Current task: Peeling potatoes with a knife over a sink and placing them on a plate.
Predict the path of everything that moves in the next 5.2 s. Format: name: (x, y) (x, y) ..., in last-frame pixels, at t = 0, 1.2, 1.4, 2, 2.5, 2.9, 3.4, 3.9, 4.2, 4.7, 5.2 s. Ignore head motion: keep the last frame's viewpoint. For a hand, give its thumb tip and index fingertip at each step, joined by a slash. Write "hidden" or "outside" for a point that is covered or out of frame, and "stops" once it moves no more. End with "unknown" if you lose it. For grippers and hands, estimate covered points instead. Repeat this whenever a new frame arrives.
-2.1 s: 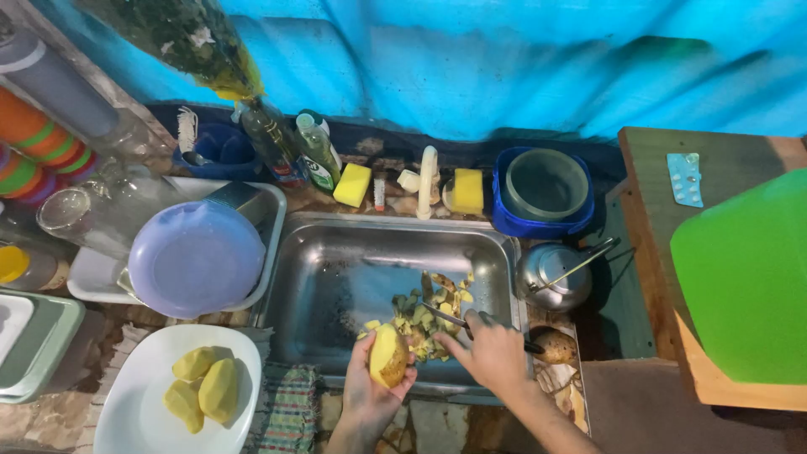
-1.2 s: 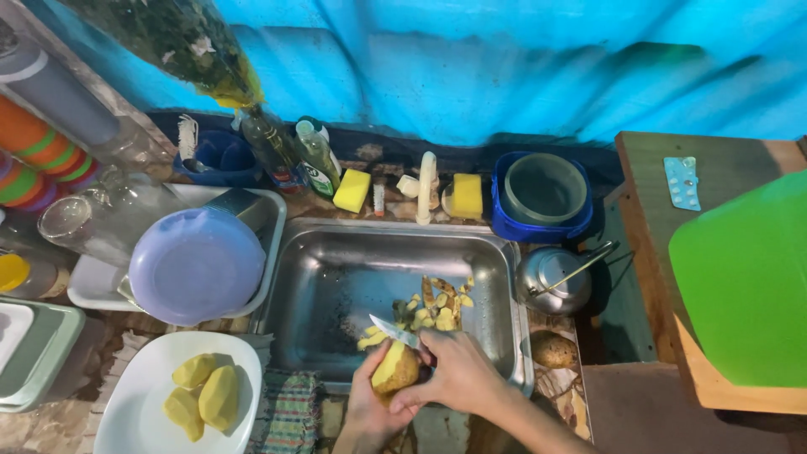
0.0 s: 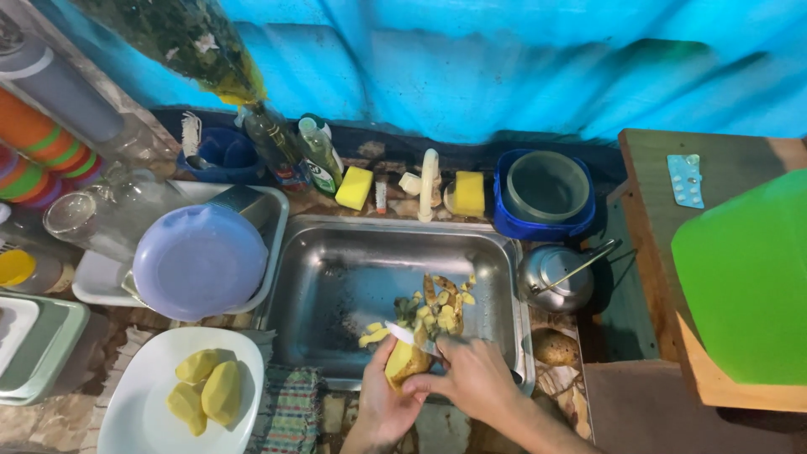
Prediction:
peeled yellow potato: (406, 362) (406, 349) (396, 346) (400, 363) (403, 358) (406, 352) (407, 350) (380, 344) (392, 351) (409, 365) (412, 363)
black-handled knife: (432, 349) (427, 378) (429, 364) (430, 347) (429, 358) (428, 368) (430, 366) (433, 349) (433, 334) (436, 346) (439, 342)
left hand: (391, 335)/(417, 332) (384, 341)/(406, 343) (369, 334)/(398, 327) (385, 335)/(409, 339) (383, 334)/(406, 334) (385, 331)/(406, 332) (387, 326)/(408, 327) (360, 323)/(384, 319) (375, 330)/(403, 327) (394, 340)/(422, 336) (397, 332)/(427, 326)
right hand: (406, 391)/(447, 367) (402, 383)/(434, 379) (418, 365)/(441, 389) (394, 409)/(438, 358) (399, 393)/(440, 376) (401, 391)/(437, 367) (402, 385)/(439, 368) (424, 350)/(445, 374) (404, 376)/(445, 356) (406, 388)/(452, 365) (412, 382)/(451, 363)

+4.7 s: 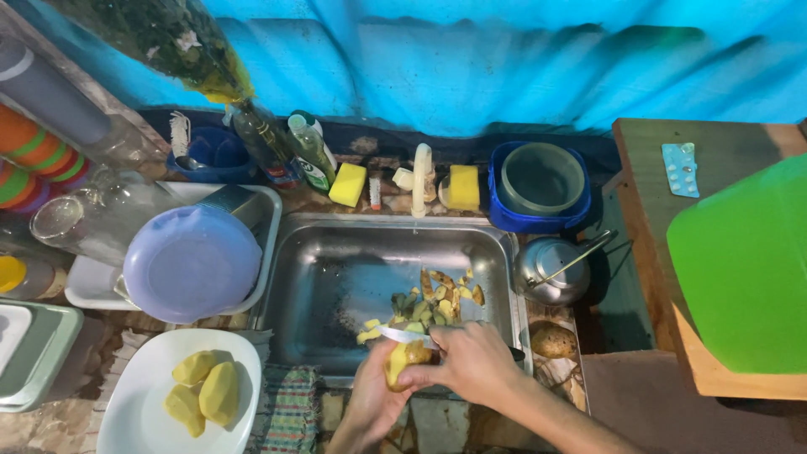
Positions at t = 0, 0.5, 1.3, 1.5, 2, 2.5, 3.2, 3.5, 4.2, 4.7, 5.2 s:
black-handled knife: (432, 342) (435, 338) (436, 338) (436, 344) (431, 362) (430, 362) (435, 335) (434, 343) (442, 345) (440, 360) (434, 372)
left hand: (390, 337)/(418, 332) (392, 329)/(423, 322) (395, 325)/(418, 325) (394, 328)/(416, 322) (389, 325)/(406, 317) (389, 333)/(409, 323) (390, 340)/(401, 325) (398, 347)/(410, 340) (396, 348)/(409, 337) (393, 346)/(416, 341) (384, 337)/(406, 339)
right hand: (402, 385)/(449, 361) (408, 379)/(448, 359) (401, 402)/(445, 353) (405, 398)/(448, 364) (402, 382)/(437, 357) (410, 375)/(444, 366) (411, 369)/(444, 350) (411, 407)/(450, 362) (411, 401)/(456, 366) (409, 401)/(451, 376) (408, 384)/(440, 381)

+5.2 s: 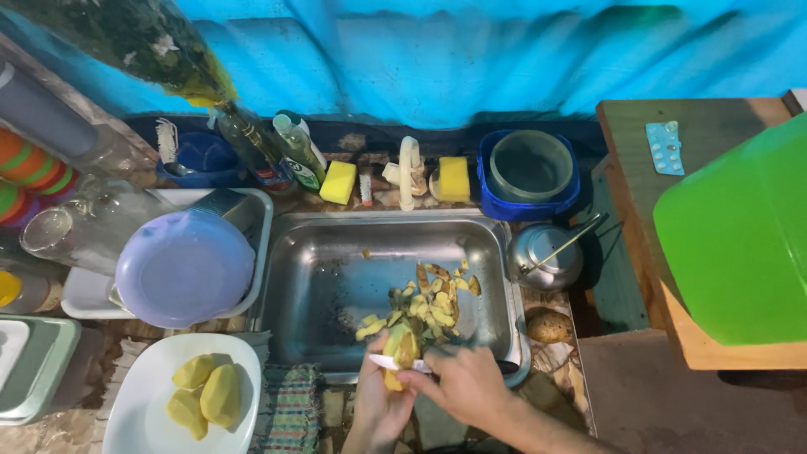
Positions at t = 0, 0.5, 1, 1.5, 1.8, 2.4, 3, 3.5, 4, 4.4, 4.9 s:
peeled yellow potato: (398, 356) (388, 360) (389, 361) (390, 362) (395, 361) (392, 359) (393, 359) (384, 360) (389, 367) (391, 369) (381, 366)
black-handled knife: (429, 367) (425, 339) (417, 340) (419, 362) (420, 347) (420, 365) (421, 363) (422, 352) (416, 350) (420, 361) (411, 373)
left hand: (379, 335)/(401, 336) (370, 338)/(397, 336) (371, 337)/(398, 332) (364, 343)/(393, 329) (373, 334)/(397, 320) (374, 333)/(401, 315) (375, 332)/(391, 324) (363, 336)/(383, 326) (368, 343)/(389, 336) (367, 345)/(385, 336) (361, 351)/(379, 340)
right hand: (403, 380)/(435, 375) (413, 334)/(430, 348) (387, 406)/(431, 359) (392, 402)/(440, 373) (389, 397)/(440, 369) (399, 389)/(434, 382) (393, 405)/(436, 374) (421, 345)/(440, 374) (383, 417)/(430, 371) (386, 411)/(437, 382) (381, 407)/(418, 372)

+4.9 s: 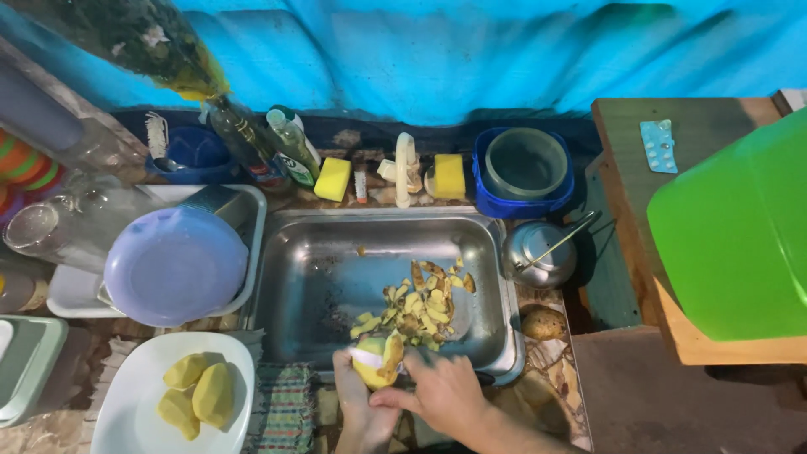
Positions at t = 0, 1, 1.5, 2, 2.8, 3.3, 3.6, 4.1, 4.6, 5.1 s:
peeled yellow potato: (376, 362) (370, 358) (383, 362) (385, 353) (384, 307) (405, 246) (412, 245) (407, 249) (409, 239) (404, 247)
black-handled knife: (406, 368) (418, 356) (414, 354) (412, 367) (386, 239) (375, 181) (398, 233) (392, 242) (412, 227) (414, 233)
left hand: (356, 347)/(374, 336) (359, 342)/(375, 337) (366, 341)/(387, 334) (368, 339)/(389, 333) (367, 295)/(381, 296) (389, 232)/(397, 232) (402, 228)/(412, 224) (393, 233)/(406, 229) (391, 238)/(404, 234) (387, 241)/(401, 237)
right hand: (375, 403)/(412, 367) (391, 392)/(427, 365) (379, 403)/(425, 369) (384, 387)/(420, 368) (386, 200)/(398, 171) (371, 191)/(370, 163) (398, 224)/(404, 224) (400, 235)/(399, 228) (395, 239)/(402, 224) (395, 252)/(401, 239)

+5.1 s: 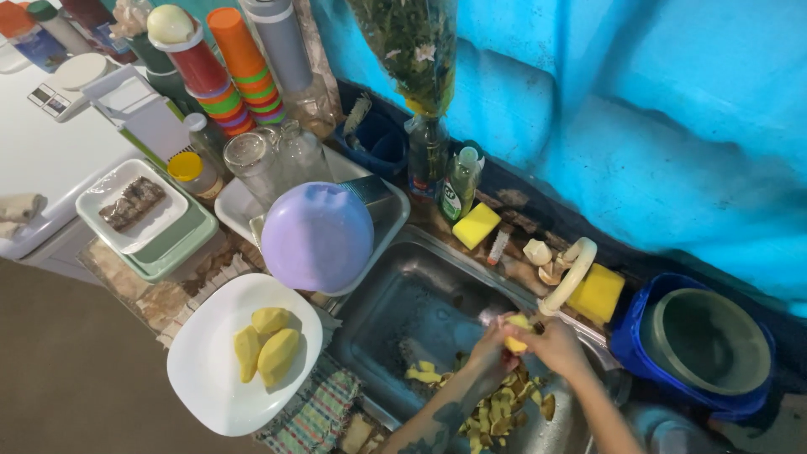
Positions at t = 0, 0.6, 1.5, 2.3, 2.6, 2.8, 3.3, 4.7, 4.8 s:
peeled yellow potato: (516, 333) (526, 320) (539, 332) (494, 317) (459, 346) (437, 362) (429, 357) (237, 340) (232, 329)
black-handled knife: (536, 328) (561, 327) (568, 345) (570, 318) (570, 274) (567, 270) hidden outside outside
left hand: (501, 316)/(516, 318) (502, 309)/(515, 304) (516, 310)/(520, 306) (470, 309)/(485, 315) (448, 334)/(456, 338) (434, 349)/(431, 351) (418, 349)/(433, 336) (245, 328)/(230, 322) (239, 318)/(219, 313)
right hand: (507, 336)/(517, 323) (540, 313)/(540, 322) (543, 322)/(538, 323) (532, 309)/(527, 308) (532, 271)/(518, 246) (536, 250)/(538, 241) (505, 324)/(513, 317) outside outside

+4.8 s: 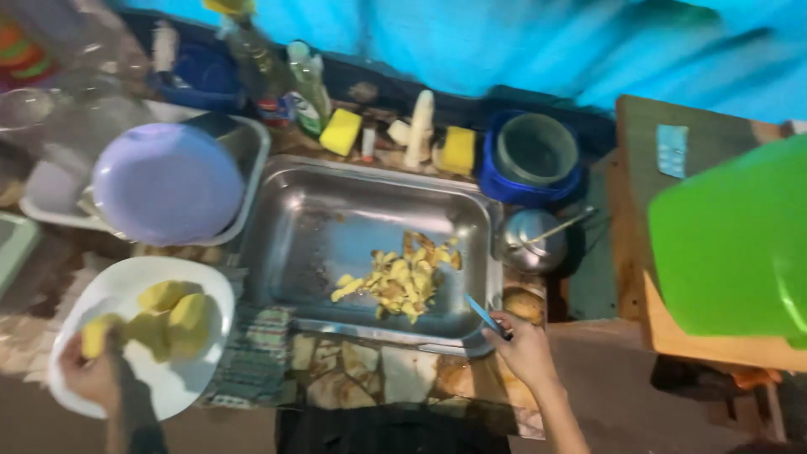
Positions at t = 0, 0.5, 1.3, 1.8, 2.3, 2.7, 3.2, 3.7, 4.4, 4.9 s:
black-handled knife: (496, 325) (521, 311) (429, 270) (420, 288) (431, 264) (414, 271) (410, 285) (415, 267) (415, 295) (420, 286)
brown unpeeled potato: (522, 306) (525, 292) (396, 291) (400, 299) (389, 288) (390, 293) (393, 303) (396, 286) (395, 293) (401, 286)
left hand: (109, 325)/(77, 330) (123, 340)/(81, 349) (414, 312)/(405, 271) (409, 319)/(410, 286) (407, 311)/(394, 272) (369, 283)/(389, 272) (374, 281)/(397, 270) (377, 269)/(400, 260) (381, 281)/(400, 275) (378, 276)/(396, 275)
right hand: (489, 331)/(494, 314) (524, 322)/(512, 287) (429, 274)/(426, 279) (397, 304)/(421, 307) (440, 266)/(441, 285) (389, 319)/(423, 289) (390, 311)/(422, 306) (389, 319)/(423, 279) (389, 326)/(426, 304) (399, 317)/(433, 297)

